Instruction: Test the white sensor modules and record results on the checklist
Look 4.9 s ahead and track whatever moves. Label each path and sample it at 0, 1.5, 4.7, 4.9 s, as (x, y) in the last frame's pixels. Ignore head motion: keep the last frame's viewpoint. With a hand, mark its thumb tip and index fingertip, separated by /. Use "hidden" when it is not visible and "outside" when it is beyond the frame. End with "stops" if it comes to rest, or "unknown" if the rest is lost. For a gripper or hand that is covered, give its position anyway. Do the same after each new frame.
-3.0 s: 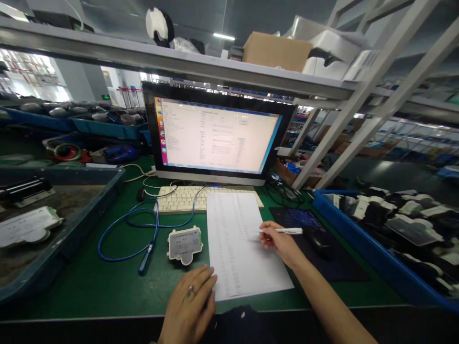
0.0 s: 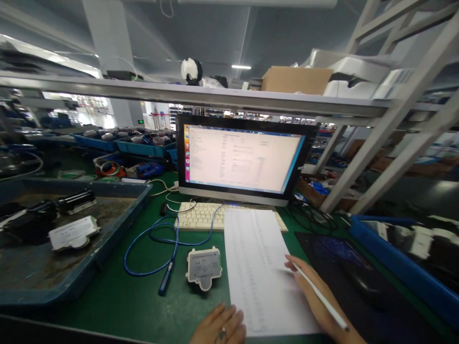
white pen: (316, 291) (299, 267) (316, 272) (316, 272)
white sensor module: (204, 267) (204, 267) (233, 257) (201, 253)
left hand: (245, 337)/(246, 330) (243, 335)/(253, 331) (218, 302)/(209, 270) (200, 288)/(184, 261)
right hand: (294, 276)/(284, 261) (281, 264)/(288, 272) (254, 261)/(245, 259) (211, 264)/(207, 263)

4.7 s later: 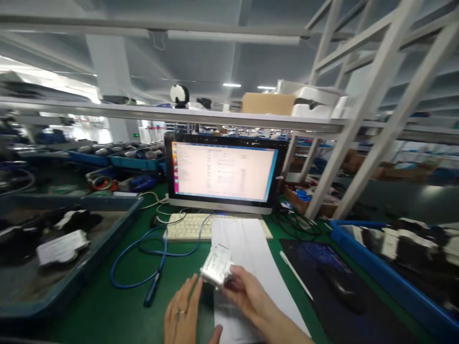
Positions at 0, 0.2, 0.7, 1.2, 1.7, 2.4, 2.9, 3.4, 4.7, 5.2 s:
white sensor module: (217, 265) (186, 264) (191, 272) stops
left hand: (200, 311)/(191, 278) (184, 298)/(168, 270) (181, 291)/(178, 259) (182, 291)/(181, 258) (183, 292)/(181, 258) (190, 266)/(191, 263) (189, 261)/(192, 260) (188, 264)/(192, 264) stops
right hand: (232, 266)/(226, 265) (192, 271)/(191, 271) (198, 274)/(203, 250) (192, 275)/(197, 254) stops

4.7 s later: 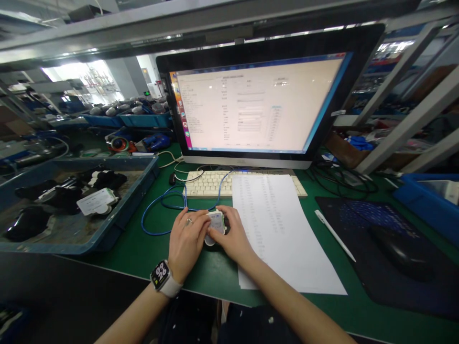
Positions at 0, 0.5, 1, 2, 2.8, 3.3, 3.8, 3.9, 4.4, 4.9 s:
blue cable with probe: (185, 201) (185, 201) (185, 201) (185, 201) (178, 234) (169, 225) (178, 211) (180, 211) (196, 218) (196, 222)
left hand: (206, 222)/(211, 220) (206, 223)/(211, 221) (206, 223)/(210, 222) (197, 203)/(199, 205) (177, 239)/(175, 232) (172, 229)/(173, 221) (182, 217)/(171, 202) (183, 218)/(172, 202) (194, 227)/(193, 217) (194, 230)/(195, 220)
right hand: (212, 229)/(216, 210) (212, 229)/(216, 210) (211, 228)/(215, 210) (211, 229)/(215, 210) (211, 228)/(215, 210) (214, 221)/(216, 210) stops

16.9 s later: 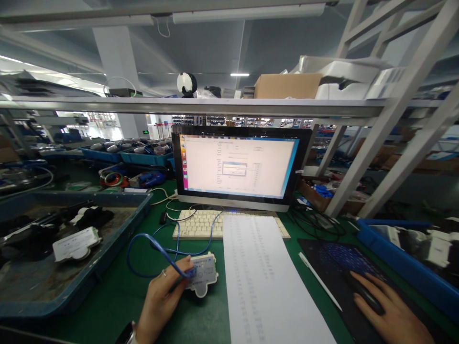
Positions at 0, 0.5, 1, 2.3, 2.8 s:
blue cable with probe: (189, 273) (189, 273) (189, 273) (189, 274) (177, 254)
left hand: (187, 277)/(192, 267) (187, 278)/(193, 267) (187, 277)/(193, 267) (187, 277)/(193, 267) (181, 264)/(171, 246)

